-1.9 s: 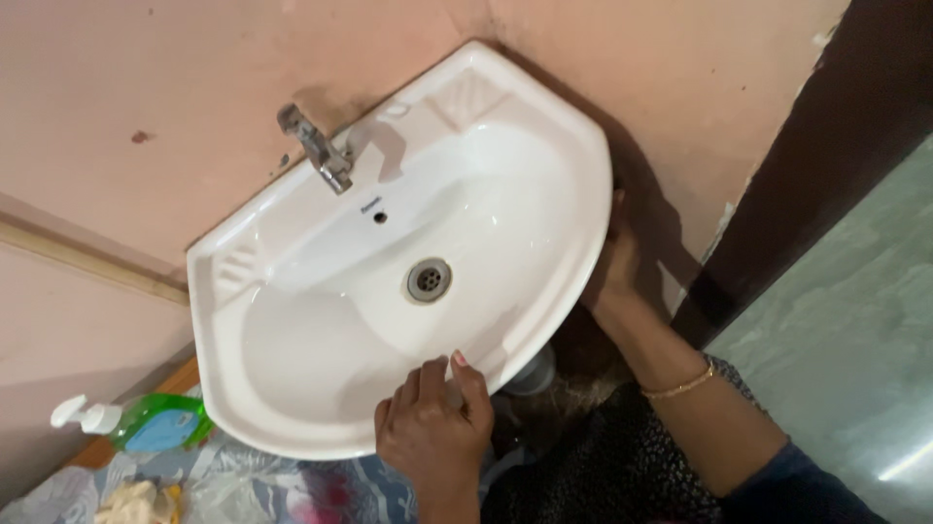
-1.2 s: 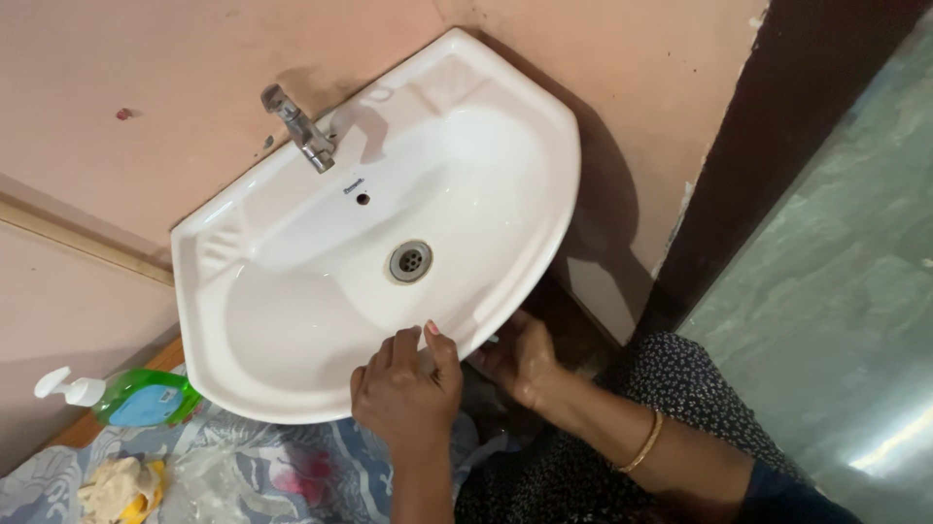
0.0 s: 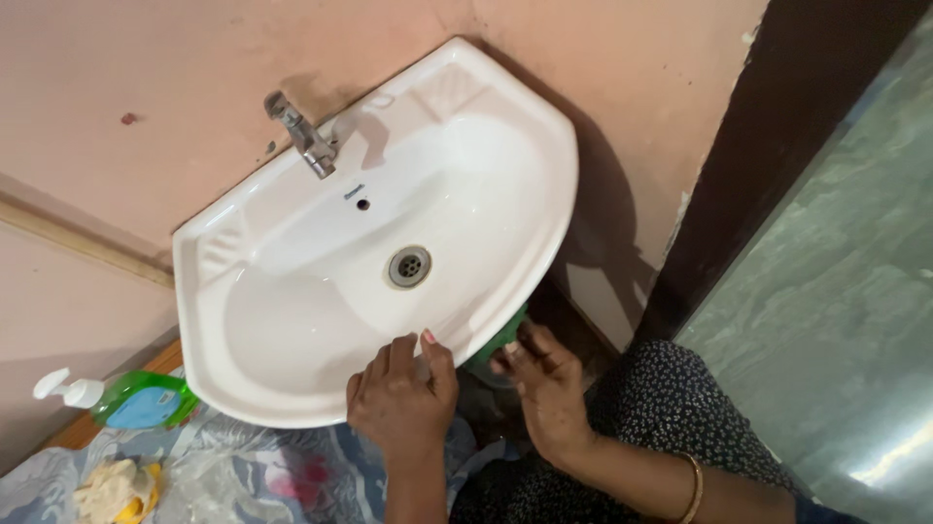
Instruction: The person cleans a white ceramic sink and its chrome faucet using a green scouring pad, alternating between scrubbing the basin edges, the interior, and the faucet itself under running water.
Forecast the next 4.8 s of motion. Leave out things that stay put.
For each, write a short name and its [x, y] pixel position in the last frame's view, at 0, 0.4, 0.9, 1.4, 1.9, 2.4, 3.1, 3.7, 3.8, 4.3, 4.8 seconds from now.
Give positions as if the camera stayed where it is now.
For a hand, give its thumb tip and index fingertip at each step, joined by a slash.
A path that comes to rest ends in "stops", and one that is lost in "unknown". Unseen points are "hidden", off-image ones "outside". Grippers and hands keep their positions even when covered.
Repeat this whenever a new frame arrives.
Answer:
green scouring pad: [501, 336] [558, 212] [518, 285] [485, 346] [511, 271] [398, 193] [398, 199] [384, 187] [394, 188] [354, 191] [385, 190]
left hand: [422, 332]/[416, 339] [416, 335]/[412, 339] [420, 330]/[414, 334] [433, 324]/[426, 348] [391, 273]/[421, 268] [382, 209]/[386, 194] [403, 211]/[399, 205] [389, 202]/[407, 221] [405, 203]/[410, 215] [361, 200]/[380, 210] [396, 213]/[386, 198]
right hand: [514, 344]/[503, 325] [570, 212]/[576, 180] [545, 217]/[535, 213] [497, 340]/[474, 343] [515, 290]/[509, 266] [405, 190]/[393, 181] [398, 202]/[406, 200] [381, 205]/[365, 183] [382, 200]/[389, 187] [373, 203]/[352, 169] [376, 193]/[394, 185]

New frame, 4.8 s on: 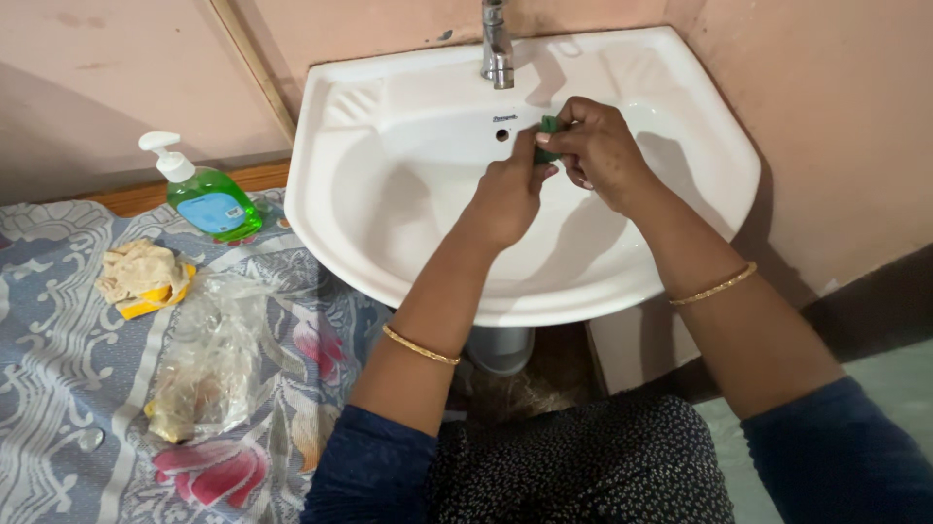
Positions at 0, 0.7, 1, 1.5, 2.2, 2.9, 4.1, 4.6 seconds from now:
green scouring pad: [547, 140] [539, 166] [549, 156] [549, 163] [539, 184] [544, 147] [483, 148] [292, 239]
left hand: [541, 167]/[537, 149] [533, 157]/[546, 196] [550, 167]/[568, 187] [540, 192]/[538, 196] [527, 208]/[518, 194] [525, 183]/[513, 160] [477, 160]/[466, 157] [297, 239]/[283, 222]
right hand: [542, 137]/[561, 140] [541, 166]/[535, 155] [552, 141]/[565, 152] [536, 156]/[566, 169] [530, 165]/[558, 189] [534, 139]/[554, 159] [560, 140]/[588, 141] [561, 203]/[584, 193]

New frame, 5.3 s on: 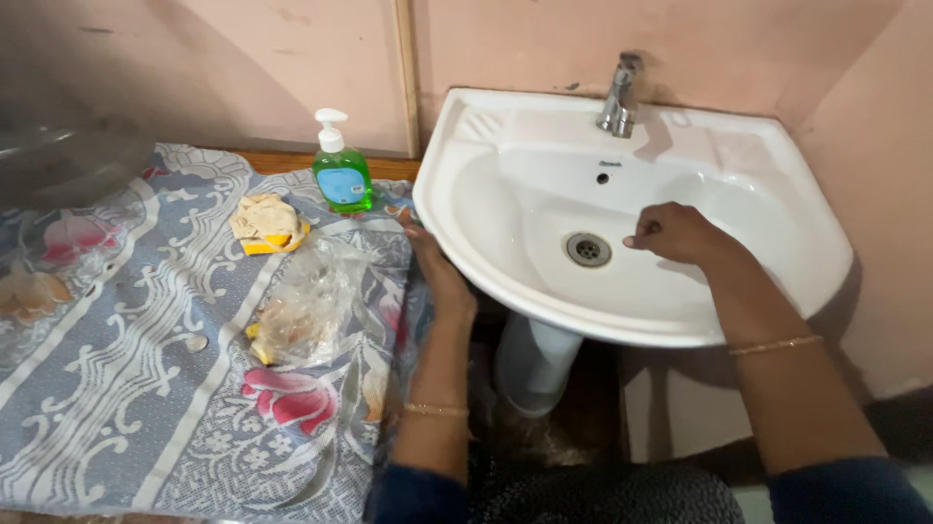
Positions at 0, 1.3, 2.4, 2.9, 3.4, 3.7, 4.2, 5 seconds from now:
green scouring pad: hidden [649, 356] [756, 273] [788, 319] [845, 290] [882, 271] [632, 135] [682, 109]
left hand: [416, 233]/[409, 213] [680, 360]/[710, 343] [729, 262]/[723, 253] [802, 213]/[769, 189] [656, 115]/[643, 107] [640, 106]/[626, 80] [608, 149]/[592, 131] [606, 139]/[614, 101]
right hand: [626, 244]/[645, 241] [682, 166]/[700, 177] [803, 332]/[818, 280] [793, 323]/[798, 309] [789, 318]/[795, 310] [892, 258]/[917, 247] [637, 153]/[627, 138] [687, 139]/[672, 108]

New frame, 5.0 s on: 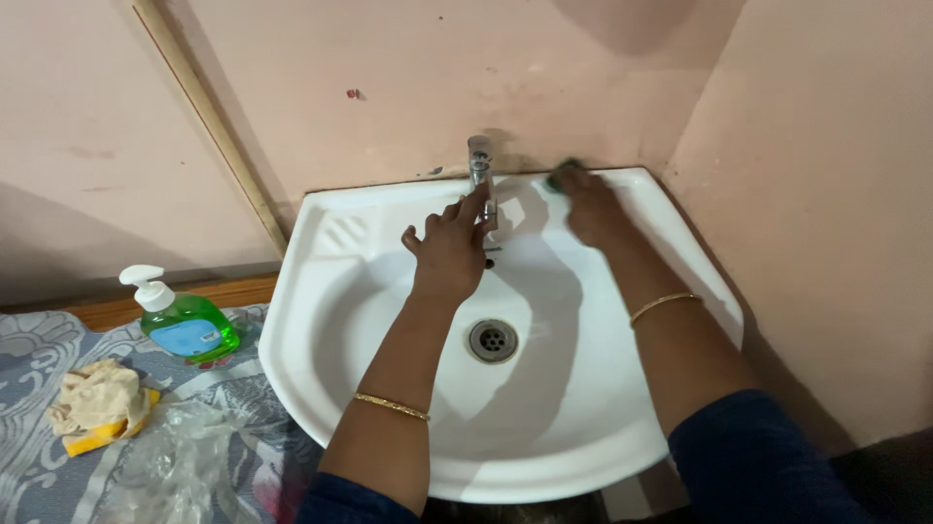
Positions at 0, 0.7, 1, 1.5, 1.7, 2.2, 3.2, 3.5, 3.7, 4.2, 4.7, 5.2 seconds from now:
green scouring pad: [563, 175] [618, 185] [614, 199] [612, 196] [534, 213] [547, 202] [513, 214] [595, 206] [593, 200] [597, 212] [594, 224] [620, 229]
left hand: [483, 230]/[482, 189] [477, 237]/[480, 191] [452, 240]/[442, 215] [474, 250]/[475, 219] [472, 249]/[475, 218] [476, 263]/[475, 231] stops
right hand: [574, 203]/[552, 174] [612, 209]/[611, 185] [615, 211]/[621, 195] [607, 208]/[599, 191] [550, 220]/[538, 201] [575, 215]/[551, 196] [535, 225]/[508, 207] [599, 212]/[597, 196] [603, 215]/[600, 198] [609, 229]/[591, 205] [604, 249]/[596, 217] [621, 231]/[607, 214]

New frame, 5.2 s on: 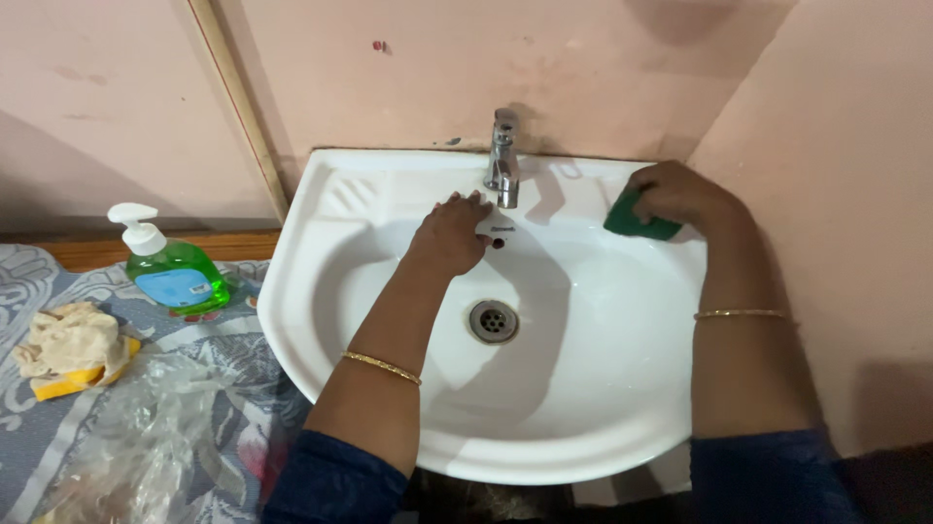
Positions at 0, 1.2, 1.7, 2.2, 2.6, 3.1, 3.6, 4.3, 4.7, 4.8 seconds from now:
green scouring pad: [639, 215] [631, 203] [593, 188] [555, 181] [525, 192] [565, 195] [547, 203] [520, 215] [471, 197] [470, 197]
left hand: [488, 242]/[490, 205] [490, 245]/[494, 207] [490, 243]/[493, 207] [491, 246]/[487, 211] [494, 245]/[488, 209] [495, 244]/[493, 205] [495, 247]/[490, 210] [508, 233]/[499, 179] [447, 210]/[458, 200] [449, 210]/[459, 194]
right hand: [640, 218]/[626, 199] [633, 218]/[649, 207] [617, 182]/[623, 171] [575, 197]/[560, 177] [528, 206]/[518, 177] [573, 209]/[559, 187] [518, 225]/[523, 181] [508, 226]/[506, 203] [541, 220]/[532, 191] [543, 221]/[534, 199]

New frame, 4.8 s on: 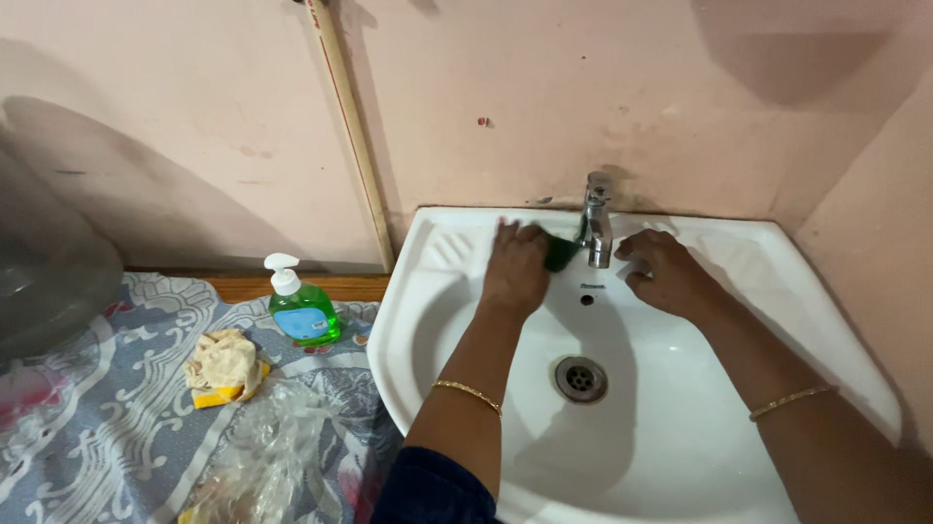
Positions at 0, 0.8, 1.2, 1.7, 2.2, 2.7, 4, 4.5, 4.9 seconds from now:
green scouring pad: [557, 252] [506, 227] [454, 225] [443, 229] [424, 252] [425, 266] [457, 229] stops
left hand: [536, 264]/[546, 249] [534, 249]/[530, 226] [494, 240]/[484, 225] [482, 240]/[467, 225] [496, 245]/[461, 254] [494, 247]/[458, 266] [449, 236]/[439, 214] [487, 243]/[459, 222] [518, 270]/[467, 225]

